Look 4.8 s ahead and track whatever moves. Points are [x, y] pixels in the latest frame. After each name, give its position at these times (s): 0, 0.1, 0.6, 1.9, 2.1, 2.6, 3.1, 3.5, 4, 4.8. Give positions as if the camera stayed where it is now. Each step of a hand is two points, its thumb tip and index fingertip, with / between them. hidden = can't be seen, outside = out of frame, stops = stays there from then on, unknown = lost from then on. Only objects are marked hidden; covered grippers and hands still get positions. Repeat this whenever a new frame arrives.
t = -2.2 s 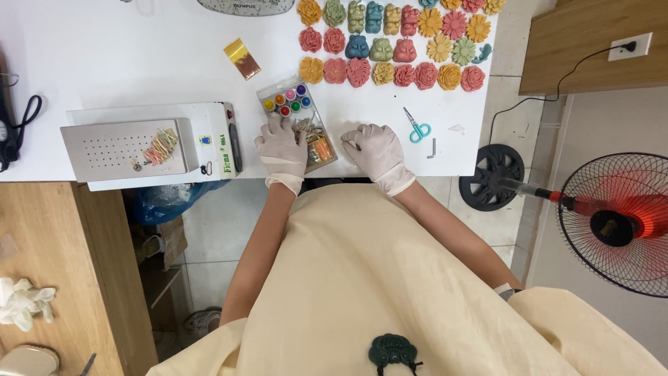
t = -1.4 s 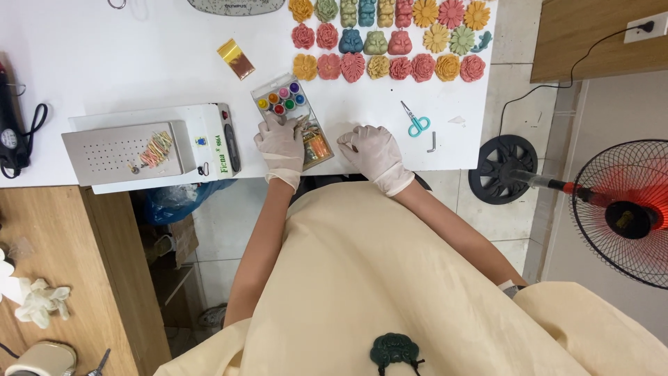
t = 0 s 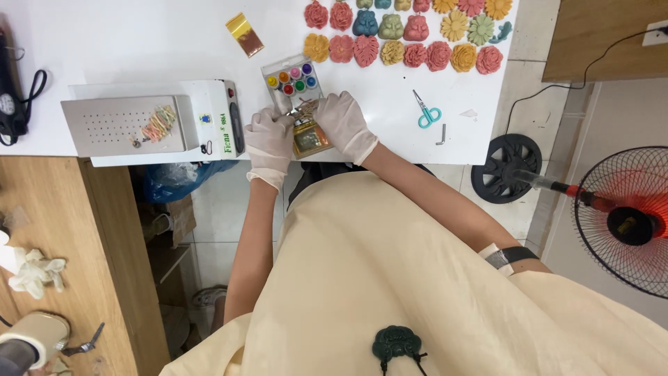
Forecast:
small clear bag of craft bits: [305, 110] [301, 111] [301, 112] [307, 111] [307, 109] [309, 111] [309, 108] [308, 108] [313, 108] [322, 107]
left hand: [290, 126]/[292, 121] [292, 126]/[291, 120] [302, 128]/[296, 122] [309, 127]/[304, 119] [303, 126]/[302, 121] [299, 124]/[298, 118] [296, 120]/[294, 116] [293, 121]/[290, 115] [304, 122]/[302, 103] [334, 118]/[328, 107]
right hand: [326, 115]/[325, 113] [326, 112]/[325, 109] [324, 110]/[324, 108] [319, 118]/[319, 107] [317, 113]/[319, 107] [322, 110]/[312, 100] [321, 104]/[322, 100] [317, 107]/[323, 100] [321, 94]/[333, 94] [435, 117]/[438, 115]

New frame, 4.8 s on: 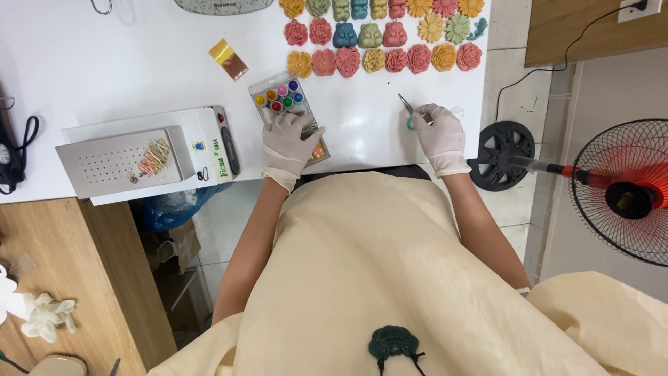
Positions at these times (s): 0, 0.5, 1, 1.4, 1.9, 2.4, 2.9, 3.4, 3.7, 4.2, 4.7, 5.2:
small teal-handled scissors: [411, 113] [413, 114] [379, 115] [301, 156] [308, 157] stops
metal L-shaped hex key: [427, 135] [427, 135] [427, 135] [427, 135] [427, 135] [422, 131] [417, 128] [329, 99] [328, 110] [327, 129] [302, 153] hidden
small clear bag of craft bits: [304, 121] [306, 124] [291, 127] stops
left hand: [317, 129]/[309, 119] [307, 125]/[302, 120] [265, 167]/[262, 159] [272, 175]/[268, 167] [280, 162]/[276, 149] [296, 160]/[296, 149] [281, 160]/[280, 150] [271, 173]/[269, 164] [270, 174]/[268, 163] [270, 171]/[269, 161] [270, 171]/[268, 161] [278, 168]/[273, 160]
right hand: [416, 115]/[419, 113] [416, 124]/[419, 109] [381, 124]/[382, 112] [307, 146]/[307, 144] [315, 141]/[309, 135] [428, 123]/[436, 110] [416, 133]/[424, 128] [347, 131]/[345, 112] [327, 109]/[335, 102] [336, 131]/[330, 125] [306, 156]/[304, 150] [468, 84]/[470, 73]

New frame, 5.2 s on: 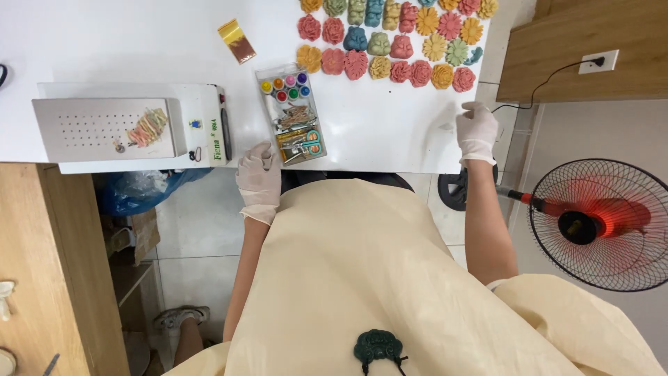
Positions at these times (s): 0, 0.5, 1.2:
left hand: [275, 156]/[271, 146] [271, 140]/[266, 130] [237, 86]/[232, 74]
right hand: [462, 111]/[465, 101] [448, 128]/[455, 126] [304, 139]/[306, 134]

